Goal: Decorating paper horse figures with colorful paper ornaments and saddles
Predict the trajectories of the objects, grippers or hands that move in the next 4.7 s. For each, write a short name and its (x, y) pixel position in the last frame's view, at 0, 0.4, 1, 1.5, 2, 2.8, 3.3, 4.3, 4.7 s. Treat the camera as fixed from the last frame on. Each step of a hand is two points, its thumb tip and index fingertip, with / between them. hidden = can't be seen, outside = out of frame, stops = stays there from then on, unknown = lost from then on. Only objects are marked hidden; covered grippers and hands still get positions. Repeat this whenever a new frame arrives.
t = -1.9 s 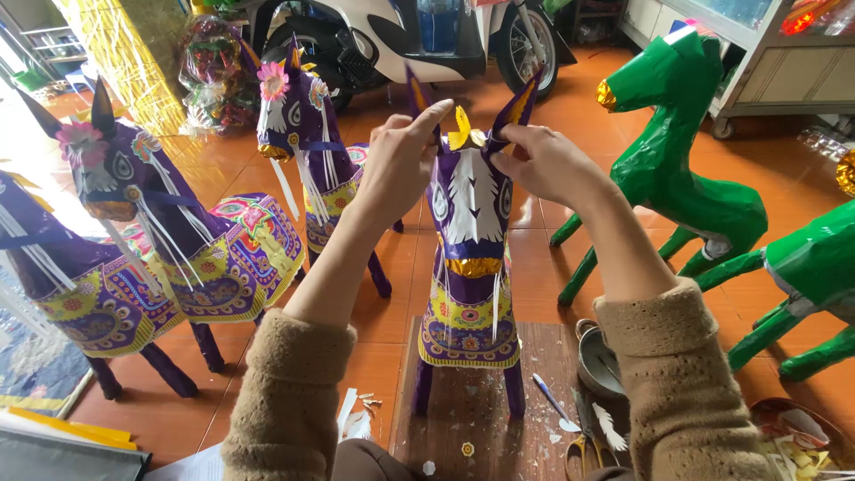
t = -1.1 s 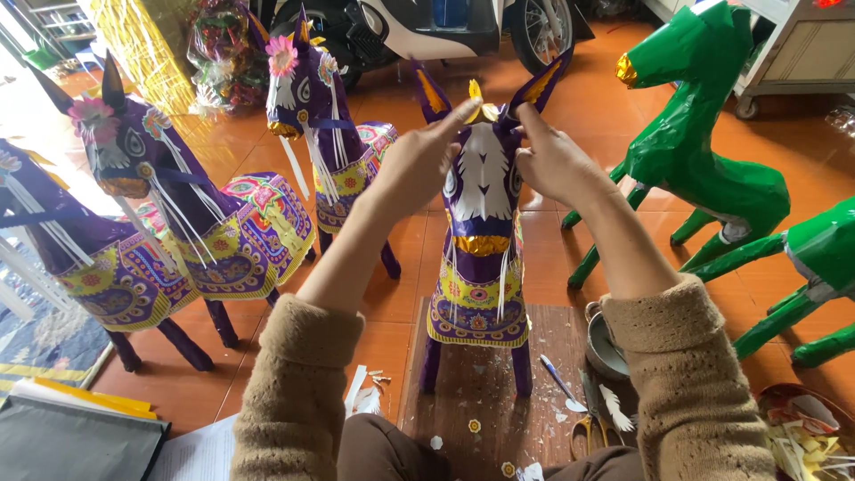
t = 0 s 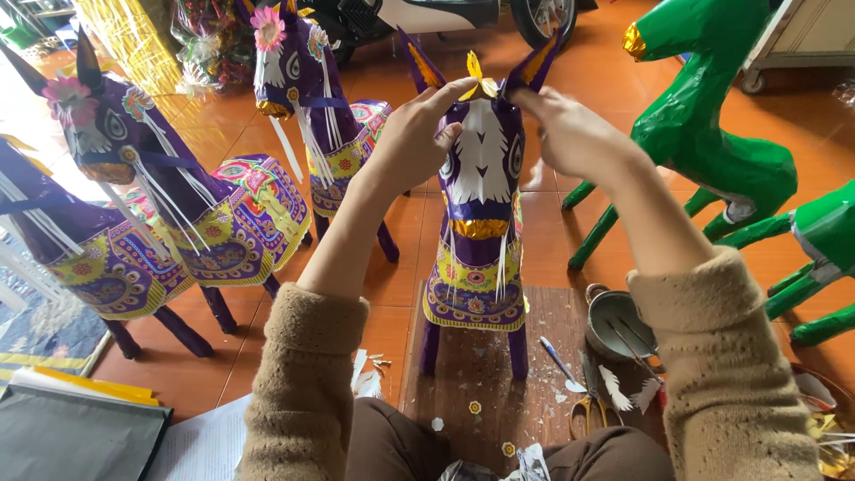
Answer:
left hand: (457, 129)/(477, 79) (457, 129)/(480, 84) (444, 127)/(456, 65) (433, 109)/(464, 50) (493, 96)/(514, 33) (401, 339)/(398, 327) (426, 413)/(430, 408) (506, 429)/(512, 422) (549, 443)/(555, 443)
right hand: (553, 135)/(512, 95) (529, 118)/(513, 135) (523, 127)/(518, 128) (538, 128)/(513, 126) (549, 128)/(493, 92) (572, 382)/(572, 382) outside outside outside

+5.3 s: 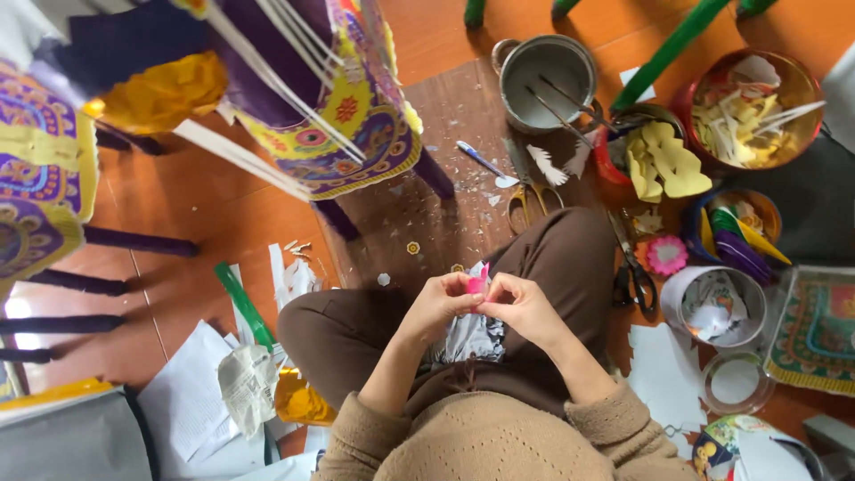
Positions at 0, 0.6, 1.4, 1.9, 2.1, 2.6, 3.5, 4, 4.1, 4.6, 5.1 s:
pink paper flower: (477, 282) (511, 238) (407, 254) (408, 252) (398, 247) (405, 249) (402, 245) (403, 252) (405, 256) (428, 259) (434, 260)
wooden glue brush: (558, 116) (558, 116) (532, 129) (516, 132) (502, 134) (457, 271) (477, 258) (535, 143) (537, 118) (550, 119) (550, 119)
left hand: (485, 295)/(478, 287) (483, 225)/(487, 221) (401, 253)/(401, 245) (393, 248)/(398, 241) (382, 246)/(390, 234) (390, 251)/(399, 239) (389, 249)/(395, 238) (384, 257)/(388, 248) (405, 271)/(402, 251) (411, 258)/(415, 255) (418, 259)/(422, 253)
right hand: (475, 308)/(484, 305) (520, 240)/(527, 235) (548, 156)/(540, 143) (521, 161)/(508, 161) (521, 175)/(510, 173) (483, 299)/(477, 300) (505, 295)/(502, 291) (553, 179)/(552, 171) (533, 146)/(553, 149) (661, 267)/(661, 274) (743, 339)/(742, 331)

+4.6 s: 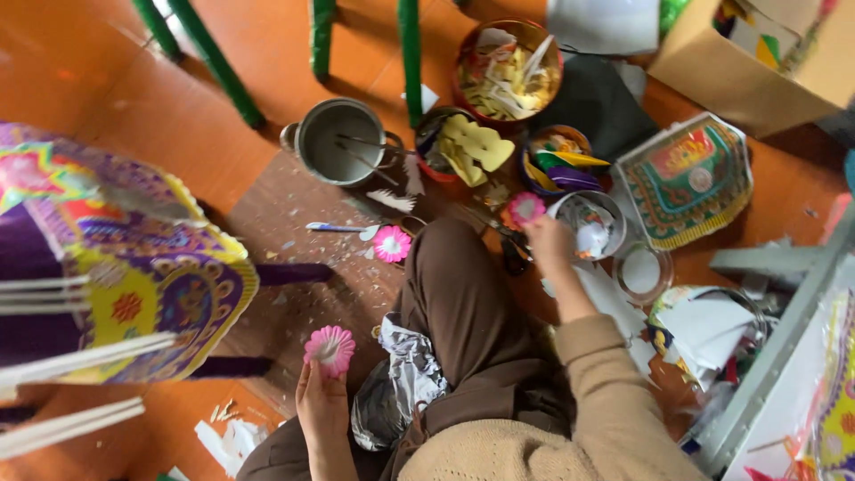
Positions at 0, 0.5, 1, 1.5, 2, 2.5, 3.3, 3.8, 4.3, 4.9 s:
pink paper flower: (330, 350) (336, 347) (343, 344) (347, 345) (350, 346) (344, 348) (392, 364) (372, 381) (353, 364) (335, 357)
small orange paper flower: hidden hidden hidden hidden hidden (592, 243) (447, 274) (378, 341) (364, 318) (338, 319)
left hand: (314, 361)/(316, 355) (320, 358)/(322, 348) (328, 354)/(333, 341) (332, 351)/(338, 337) (335, 354)/(341, 338) (328, 357)/(335, 343) (384, 364)/(404, 350) (365, 384)/(377, 371) (348, 366)/(360, 349) (317, 363)/(324, 345)
right hand: (524, 224)/(529, 229) (617, 240)/(613, 233) (542, 262)/(530, 240) (594, 252)/(601, 242) (575, 250)/(585, 242) (594, 251)/(597, 250) (451, 272)/(446, 276) (373, 358)/(386, 349) (372, 325)/(365, 313) (344, 322)/(354, 317)

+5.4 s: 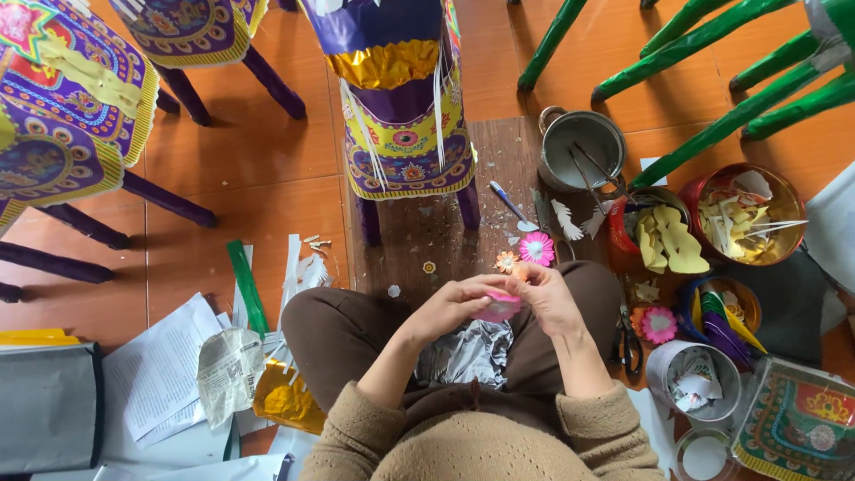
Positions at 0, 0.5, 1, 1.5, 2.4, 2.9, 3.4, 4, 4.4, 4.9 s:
pink paper flower: (497, 305) (491, 297) (472, 282) (471, 271) (483, 280) (476, 284) (460, 271) (460, 250) (469, 272) (468, 268)
small orange paper flower: (520, 273) (522, 285) (527, 251) (517, 257) (486, 273) (475, 278) (459, 268) (460, 250) (469, 269) (469, 267)
left hand: (492, 303)/(509, 299) (489, 292)/(503, 290) (466, 271)/(474, 266) (458, 262)/(465, 255) (475, 271)/(485, 262) (488, 282)/(482, 275) (461, 270)/(458, 274) (449, 246)/(455, 242) (465, 268)/(469, 264) (458, 267)/(456, 262)
right hand: (504, 281)/(516, 285) (530, 287)/(530, 290) (531, 257)/(527, 248) (512, 265)/(514, 254) (475, 287)/(482, 258) (482, 277)/(488, 270) (536, 171)/(548, 152) (496, 246)/(481, 219) (493, 288)/(470, 270) (564, 275)/(565, 262)

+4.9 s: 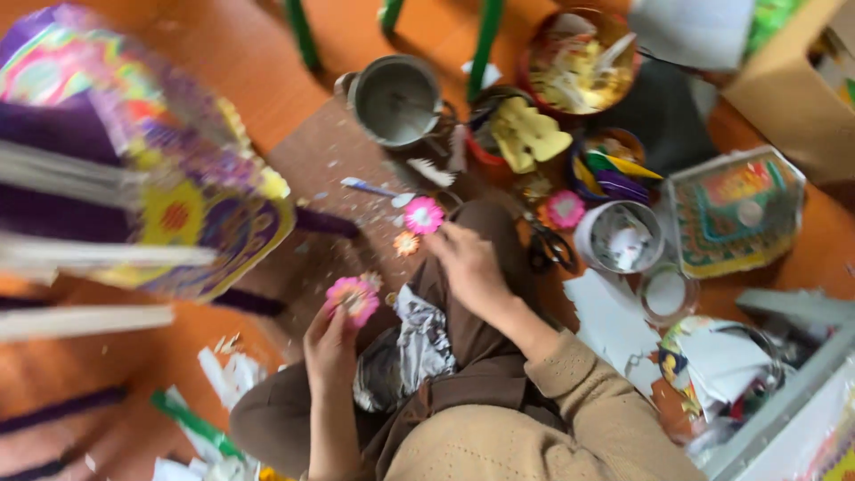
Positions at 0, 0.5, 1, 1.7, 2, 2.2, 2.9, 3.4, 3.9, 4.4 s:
pink paper flower: (353, 299) (364, 301) (360, 306) (367, 310) (357, 324) (354, 321) (330, 333) (334, 334) (335, 342) (318, 320)
small orange paper flower: (353, 298) (364, 301) (360, 306) (367, 310) (357, 324) (354, 321) (326, 329) (330, 330) (330, 339) hidden
left hand: (341, 308)/(338, 301) (353, 308)/(352, 300) (350, 312)/(349, 305) (355, 314)/(359, 304) (347, 327)/(349, 320) (341, 328)/(348, 311) (324, 332)/(334, 323) (325, 337)/(334, 320) (345, 335)/(336, 326) (320, 339)/(333, 327)
right hand: (437, 250)/(429, 239) (487, 159)/(478, 149) (498, 138)/(495, 142) (491, 134)/(495, 136) (498, 130)/(493, 131) (467, 151)/(460, 147) (334, 335)/(335, 335) (339, 338)/(345, 324) (334, 331)/(331, 318) (330, 326)/(332, 325)

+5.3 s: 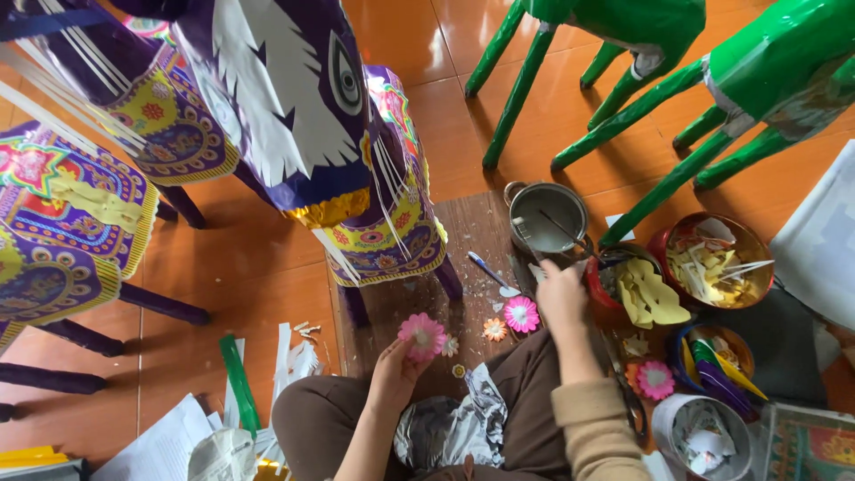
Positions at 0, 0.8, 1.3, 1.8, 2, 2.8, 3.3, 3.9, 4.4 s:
pink paper flower: (421, 337) (406, 328) (406, 333) (414, 330) (415, 327) (432, 336) (413, 396) (381, 375) (388, 352)
wooden glue brush: (534, 254) (495, 304) (451, 357) (469, 337) (464, 362) (548, 238) (542, 310) stops
left hand: (412, 337)/(419, 332) (392, 330)/(400, 321) (388, 337)/(403, 329) (397, 335)/(408, 326) (397, 334)/(411, 324) (409, 328)/(429, 321) (391, 372)/(429, 348) (369, 383)/(365, 371) (365, 373)/(360, 352)
right hand: (549, 279)/(544, 261) (516, 343)/(505, 331) (486, 386)/(475, 373) (502, 376)/(494, 358) (506, 392)/(494, 381) (558, 269)/(554, 236) (419, 411)/(418, 410) (362, 451)/(375, 327) (360, 386)/(377, 378)

